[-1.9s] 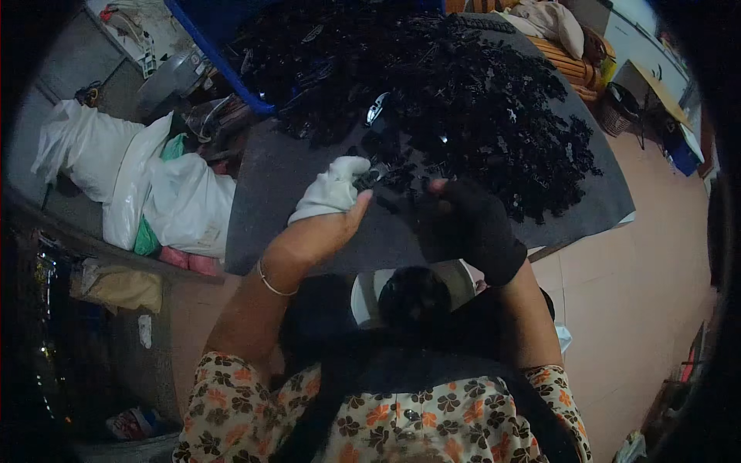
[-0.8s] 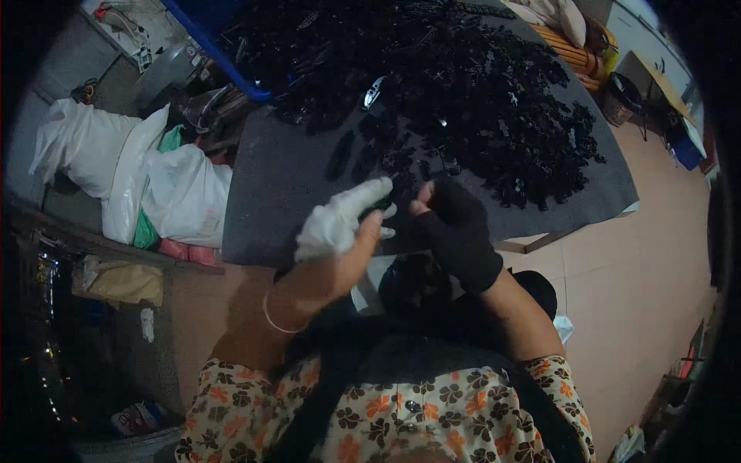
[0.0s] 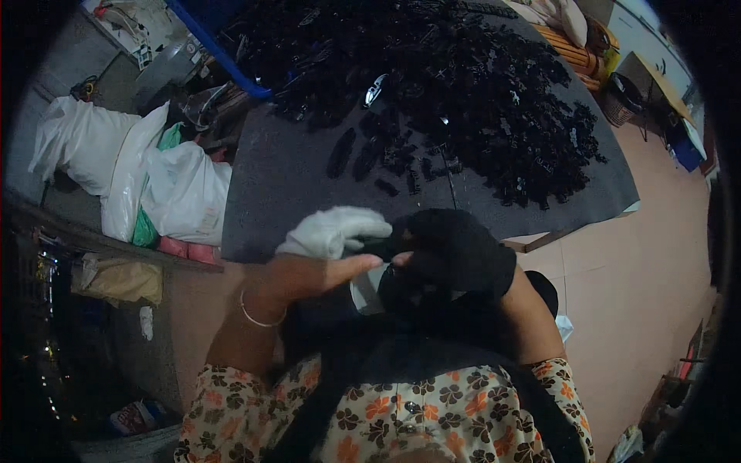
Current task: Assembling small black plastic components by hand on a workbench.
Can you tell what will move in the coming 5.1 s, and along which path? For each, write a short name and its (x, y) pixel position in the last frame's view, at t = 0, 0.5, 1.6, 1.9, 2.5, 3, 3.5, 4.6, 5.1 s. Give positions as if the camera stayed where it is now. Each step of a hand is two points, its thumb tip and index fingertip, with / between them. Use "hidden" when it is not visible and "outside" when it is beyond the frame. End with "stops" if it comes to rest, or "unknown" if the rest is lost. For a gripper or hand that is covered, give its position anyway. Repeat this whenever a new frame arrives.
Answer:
black oval plastic clip: (342, 153) (348, 151) (389, 232) (398, 228) hidden hidden hidden hidden hidden
black oval plastic clip: hidden hidden (340, 149) (340, 149) (368, 174) (388, 202) (394, 191) hidden hidden
black oval plastic clip: hidden hidden hidden hidden (367, 132) (367, 132) (367, 132) (370, 132) (366, 183)
small black plastic insert: hidden hidden hidden hidden (399, 184) (399, 204) hidden hidden hidden
left hand: (375, 249)/(381, 225) (356, 169)/(353, 158) (381, 239)/(390, 217) (363, 232)/(364, 195) (349, 170)/(358, 163) (379, 202)/(391, 188) (388, 229)/(391, 200) (363, 134)/(376, 101) (372, 186)/(372, 169)
right hand: (400, 262)/(405, 235) (433, 196)/(441, 168) (398, 238)/(399, 209) (407, 259)/(408, 238) (428, 197)/(425, 182) (420, 221)/(411, 210) (404, 217)/(407, 213) (406, 207)/(414, 184) (423, 208)/(418, 189)

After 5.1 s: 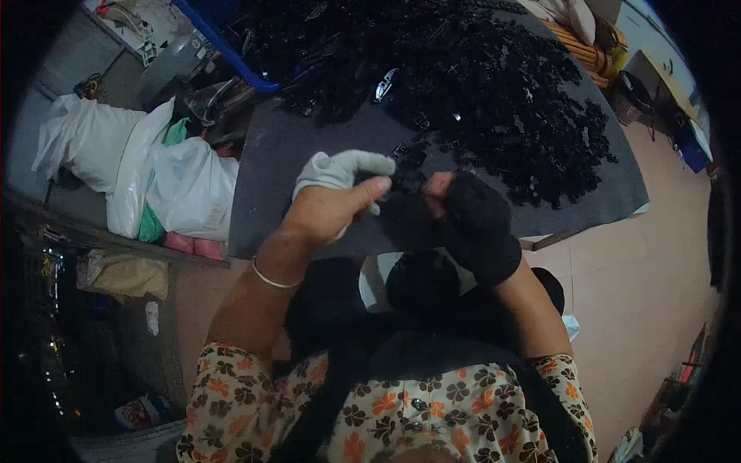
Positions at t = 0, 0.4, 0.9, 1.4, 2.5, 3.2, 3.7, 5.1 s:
black oval plastic clip: (377, 179) (394, 196) (396, 208) (390, 230) hidden hidden hidden hidden
black oval plastic clip: hidden hidden hidden hidden (375, 181) (395, 201) (402, 203) hidden
left hand: (383, 183)/(383, 165) (395, 213)/(399, 185) (397, 213)/(401, 203) (382, 242)/(380, 223) (378, 158)/(387, 143) (393, 205)/(411, 185) (390, 213)/(397, 194) (419, 103)/(425, 68)
right hand: (435, 206)/(431, 187) (437, 220)/(430, 199) (426, 232)/(411, 216) (396, 246)/(397, 213) (428, 197)/(424, 178) (423, 228)/(420, 219) (414, 241)/(403, 234) (413, 253)/(394, 223)

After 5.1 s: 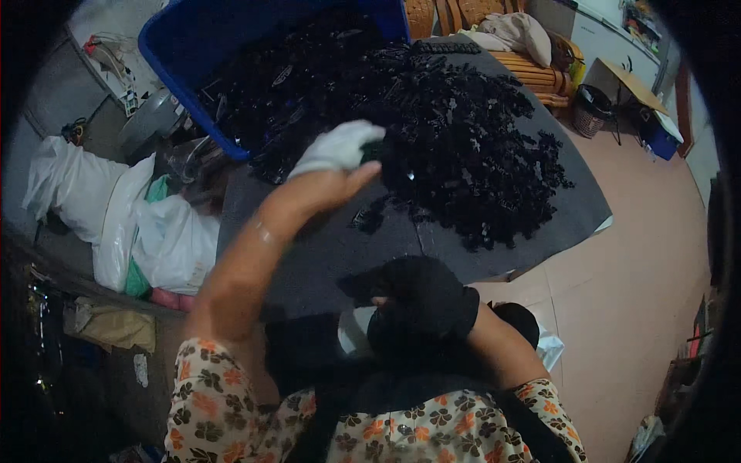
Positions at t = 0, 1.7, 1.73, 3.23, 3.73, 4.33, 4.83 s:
black oval plastic clip: hidden (362, 250) (362, 251) (361, 297) hidden hidden hidden
black oval plastic clip: hidden hidden hidden hidden (340, 214) (356, 261) (350, 266)
left hand: (375, 166)/(379, 132) (360, 260)/(366, 241) (361, 264)/(366, 242) (333, 280)/(341, 256) (325, 222)/(332, 205) (356, 268)/(358, 246) (355, 278)/(356, 256)
right hand: (379, 305)/(360, 279) (393, 266)/(389, 255) (394, 267)/(388, 255) (380, 305)/(378, 288) (372, 250)/(373, 236) (381, 261)/(379, 247) (380, 285)/(368, 261)

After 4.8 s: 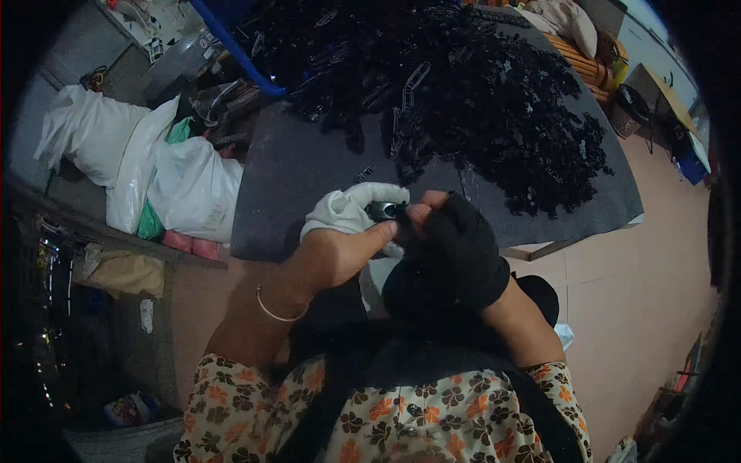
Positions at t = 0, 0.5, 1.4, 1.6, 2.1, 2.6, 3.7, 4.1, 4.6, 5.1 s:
black oval plastic clip: (390, 211) (388, 209) (385, 228) (400, 244) hidden hidden hidden hidden hidden hidden
black oval plastic clip: hidden hidden hidden hidden hidden (367, 156) (398, 218) (396, 212) (411, 202) (398, 251)
left hand: (393, 225)/(396, 202) (392, 221)/(396, 201) (386, 236)/(390, 218) (388, 254)/(397, 228) (404, 149)/(405, 114) (370, 157)/(372, 142) (395, 233)/(400, 202) (400, 227)/(402, 198) (403, 242)/(409, 213) (383, 270)/(384, 252)
right hand: (419, 235)/(412, 207) (423, 230)/(421, 204) (412, 242)/(411, 218) (407, 257)/(406, 226) (404, 186)/(409, 174) (450, 190)/(451, 179) (427, 235)/(422, 224) (430, 232)/(424, 219) (417, 226)/(419, 224) (396, 266)/(397, 242)

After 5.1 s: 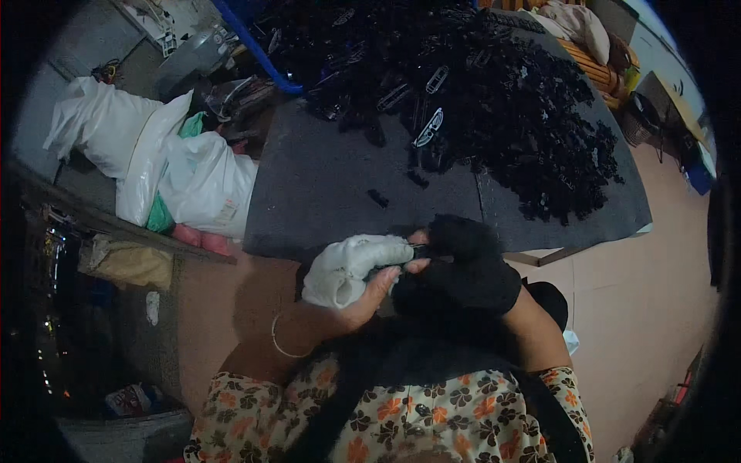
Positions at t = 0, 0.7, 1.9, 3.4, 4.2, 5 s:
black oval plastic clip: (374, 131) hidden (400, 227) hidden hidden hidden
black oval plastic clip: (428, 127) (428, 127) (428, 127) (399, 149) (420, 198) (412, 211)
left hand: (397, 270)/(399, 252) (379, 148)/(372, 139) (393, 227)/(401, 211) (380, 147)/(389, 141) (407, 210)/(416, 184) (399, 236)/(401, 213)
right hand: (411, 266)/(412, 242) (384, 223)/(385, 219) (430, 245)/(426, 235) (419, 206)/(419, 195) (439, 223)/(440, 209) (423, 216)/(427, 206)

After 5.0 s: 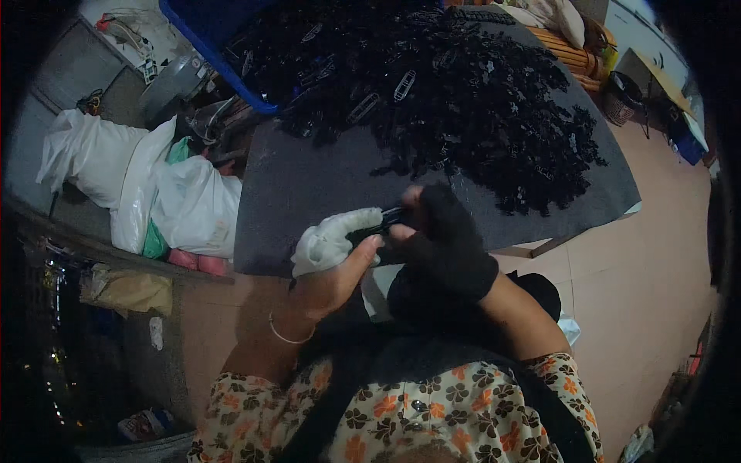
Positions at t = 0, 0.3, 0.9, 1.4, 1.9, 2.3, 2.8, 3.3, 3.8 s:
black oval plastic clip: (381, 222) (385, 247) hidden hidden hidden hidden hidden hidden hidden
black oval plastic clip: hidden hidden hidden (394, 203) (388, 215) (379, 227) (388, 237) hidden hidden
left hand: (376, 246)/(377, 223) (379, 254)/(382, 228) (400, 159)/(399, 134) (389, 209)/(395, 181) (383, 223)/(381, 203) (377, 239)/(375, 214) (382, 253)/(376, 225) (395, 140)/(395, 122) (353, 169)/(361, 155)
right hand: (398, 224)/(401, 214) (403, 255)/(404, 232) (415, 197)/(422, 186) (425, 215)/(422, 203) (419, 244)/(406, 234) (408, 253)/(399, 245) (398, 253)/(401, 222) (436, 182)/(440, 153) (438, 179)/(438, 163)

